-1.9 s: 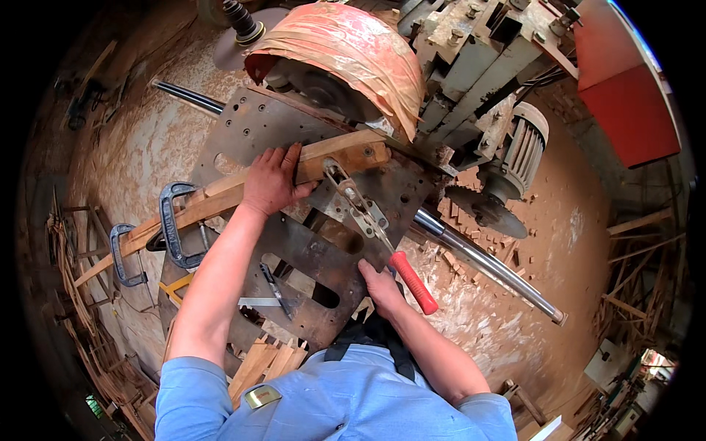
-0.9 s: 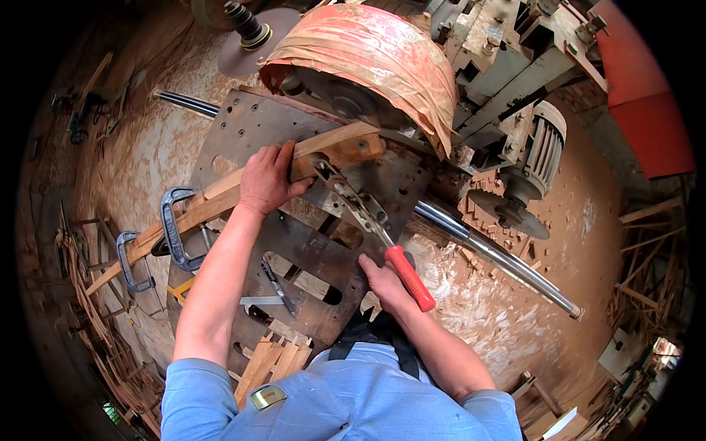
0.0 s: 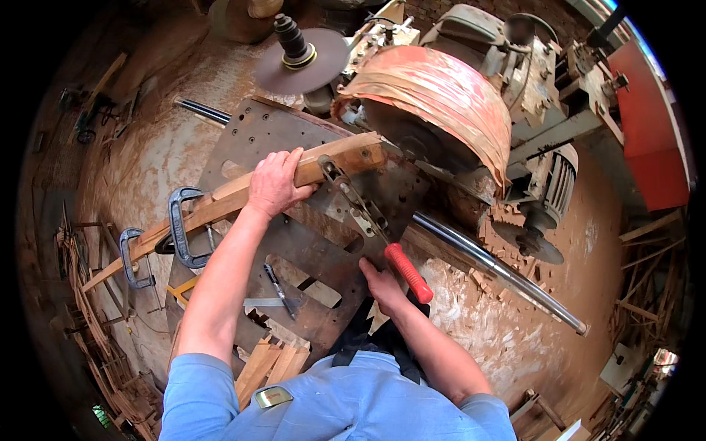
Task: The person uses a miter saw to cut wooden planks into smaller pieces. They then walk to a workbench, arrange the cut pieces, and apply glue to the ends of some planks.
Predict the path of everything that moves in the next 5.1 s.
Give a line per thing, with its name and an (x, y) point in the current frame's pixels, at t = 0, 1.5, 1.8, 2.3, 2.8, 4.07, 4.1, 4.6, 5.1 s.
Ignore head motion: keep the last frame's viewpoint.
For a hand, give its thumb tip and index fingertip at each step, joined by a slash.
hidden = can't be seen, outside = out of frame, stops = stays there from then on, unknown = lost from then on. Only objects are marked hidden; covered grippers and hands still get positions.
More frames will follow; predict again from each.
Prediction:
grooved short wooden plank: (311, 155) (240, 321) (271, 363) (298, 381) (300, 393) (288, 392) (287, 392) (277, 400) (274, 394)
slotted metal sliding saw table: (300, 240) (276, 245) (279, 254) (322, 269) (338, 275) (331, 261) stops
left hand: (309, 186)/(300, 148) (242, 382)/(213, 380) (290, 422)/(264, 424) (312, 434)/(287, 440) (303, 440)/outside (281, 427)/(271, 420) (281, 425)/(271, 419) (270, 427)/(260, 423) (240, 427)/(231, 423)
right hand: (361, 261)/(364, 253) (361, 244)/(354, 247) (377, 258)/(368, 260) (428, 281)/(411, 280) (454, 286)/(439, 282) stops

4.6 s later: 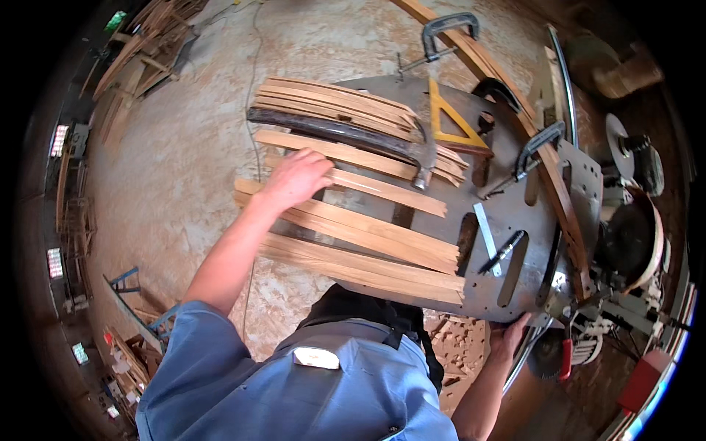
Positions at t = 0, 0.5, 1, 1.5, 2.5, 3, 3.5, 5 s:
grooved short wooden plank: (359, 184) (380, 190) stops
grooved short wooden plank: (342, 152) (342, 152) (342, 152) (342, 152) (311, 144) (356, 151) (448, 172) (512, 248)
left hand: (335, 182)/(332, 167) (328, 140)/(335, 126) (325, 152)/(328, 146) (315, 144)/(318, 138) (276, 147)/(284, 128) (301, 179)/(311, 153) (386, 204)/(403, 185) (468, 273)/(475, 249)
right hand: (530, 313)/(519, 302) (529, 314)/(519, 303) (526, 313)/(514, 301) (500, 328)/(492, 326) (493, 378)/(485, 380) (505, 408)/(499, 410) (585, 436)/(584, 432) (635, 392)/(635, 390)

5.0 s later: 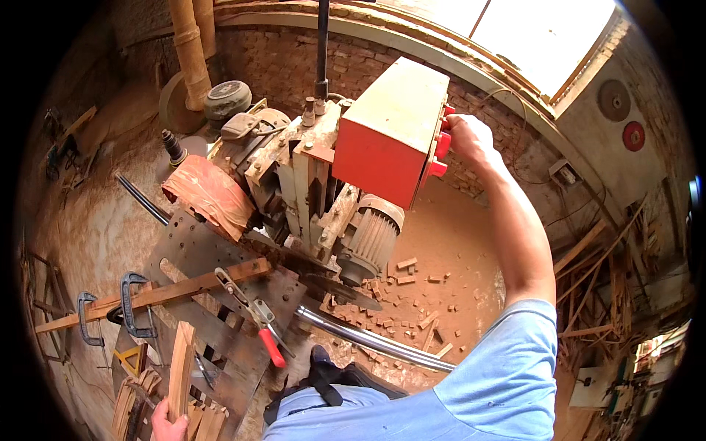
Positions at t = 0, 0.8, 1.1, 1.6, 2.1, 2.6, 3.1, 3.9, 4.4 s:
grooved short wooden plank: (180, 375) (183, 365) (170, 354) (157, 354) (141, 405) (161, 430) (168, 426) (173, 418) (167, 419)
left hand: (182, 419)/(175, 404) (187, 406)/(174, 389) (171, 383)/(167, 371) (159, 389)/(144, 366) (156, 434)/(140, 419) outside (163, 439)/(159, 432) (166, 432)/(159, 425) (162, 439)/(152, 431)
right hand: (447, 129)/(446, 128) (494, 121)/(484, 114) (495, 133)/(490, 126) (410, 231)/(401, 220) (307, 418)/(300, 406) (253, 430)/(248, 425) outside (226, 438)/(226, 433) (204, 434)/(206, 423)

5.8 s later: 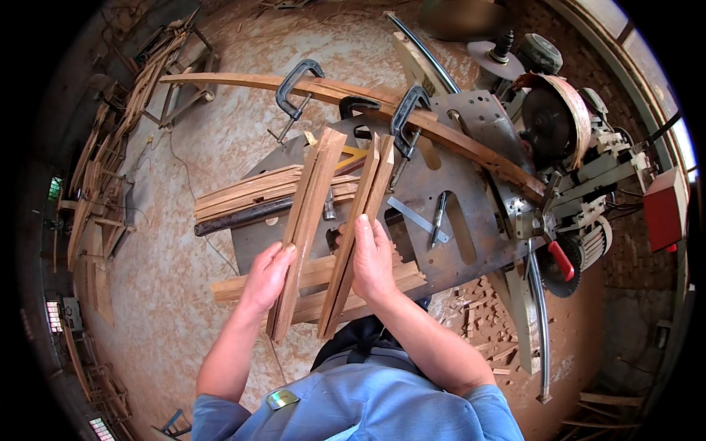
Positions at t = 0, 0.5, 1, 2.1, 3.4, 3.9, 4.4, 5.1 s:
grooved short wooden plank: (306, 229) (317, 234) (314, 238) (310, 255) (298, 255) (298, 253) (217, 310) (198, 416)
grooved short wooden plank: (356, 232) (357, 240) (359, 243) (345, 256) (328, 259) (325, 260) (317, 275) (209, 311)
left hand: (290, 246)/(295, 257) (304, 251)/(308, 259) (302, 256)/(307, 260) (301, 266)/(307, 269) (292, 267)/(299, 266) (295, 270)/(302, 264) (247, 331)/(248, 327) (223, 412)/(229, 409)
right hand: (363, 215)/(350, 222) (364, 224)/(352, 228) (370, 233)/(348, 238) (339, 244)/(339, 240) (323, 245)/(322, 240) (321, 241)/(317, 239) (319, 241)/(312, 248) (191, 284)/(187, 287)

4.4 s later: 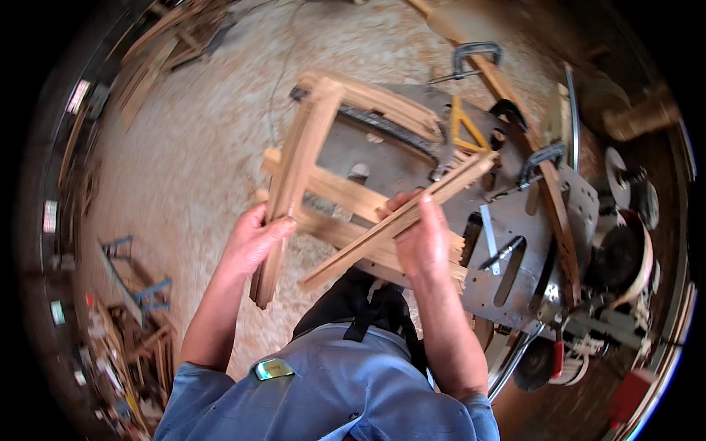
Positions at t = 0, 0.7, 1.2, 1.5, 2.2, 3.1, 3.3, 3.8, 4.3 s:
grooved short wooden plank: (293, 182) (177, 263) (150, 273) (133, 270) (165, 268) (111, 134) (115, 153) (122, 225) (200, 309)
grooved short wooden plank: (399, 220) (262, 174) (161, 187) (140, 166) (116, 134) (109, 139) (112, 162) (120, 235) (191, 313)
left hand: (289, 221)/(289, 217) (183, 275)/(189, 275) (154, 283)/(158, 284) (137, 275)/(140, 277) (165, 266)/(171, 270) (105, 147)/(110, 142) (108, 163)/(115, 157) (117, 220)/(131, 218) (176, 284)/(197, 288)
right hand: (427, 195)/(413, 194) (276, 135)/(262, 135) (151, 159)/(161, 161) (136, 156)/(141, 157) (114, 132)/(116, 131) (106, 136)/(113, 133) (112, 157)/(118, 150) (114, 249)/(125, 228) (197, 358)/(206, 358)

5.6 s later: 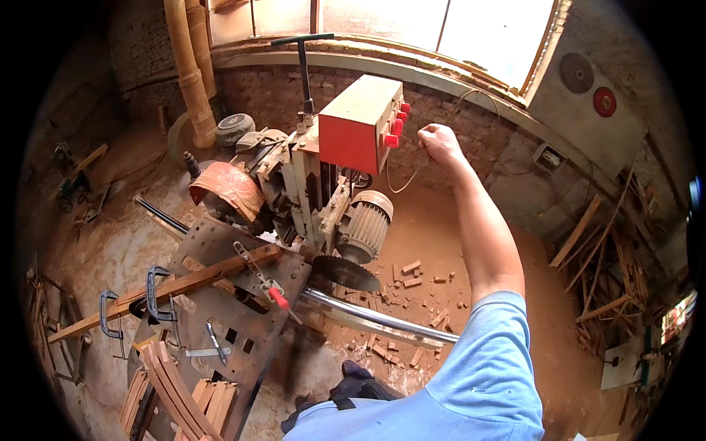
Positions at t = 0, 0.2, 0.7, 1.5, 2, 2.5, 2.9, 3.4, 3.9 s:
grooved short wooden plank: (169, 395) (182, 392) (222, 383) outside hidden hidden hidden hidden hidden
grooved short wooden plank: (184, 391) (199, 389) (238, 376) outside hidden hidden hidden hidden hidden
left hand: (203, 438)/(197, 427) (222, 432)/(210, 416) (255, 412)/(240, 400) outside unknown
right hand: (420, 134)/(419, 137) (415, 118)/(419, 123) (418, 128)/(415, 128) outside unknown

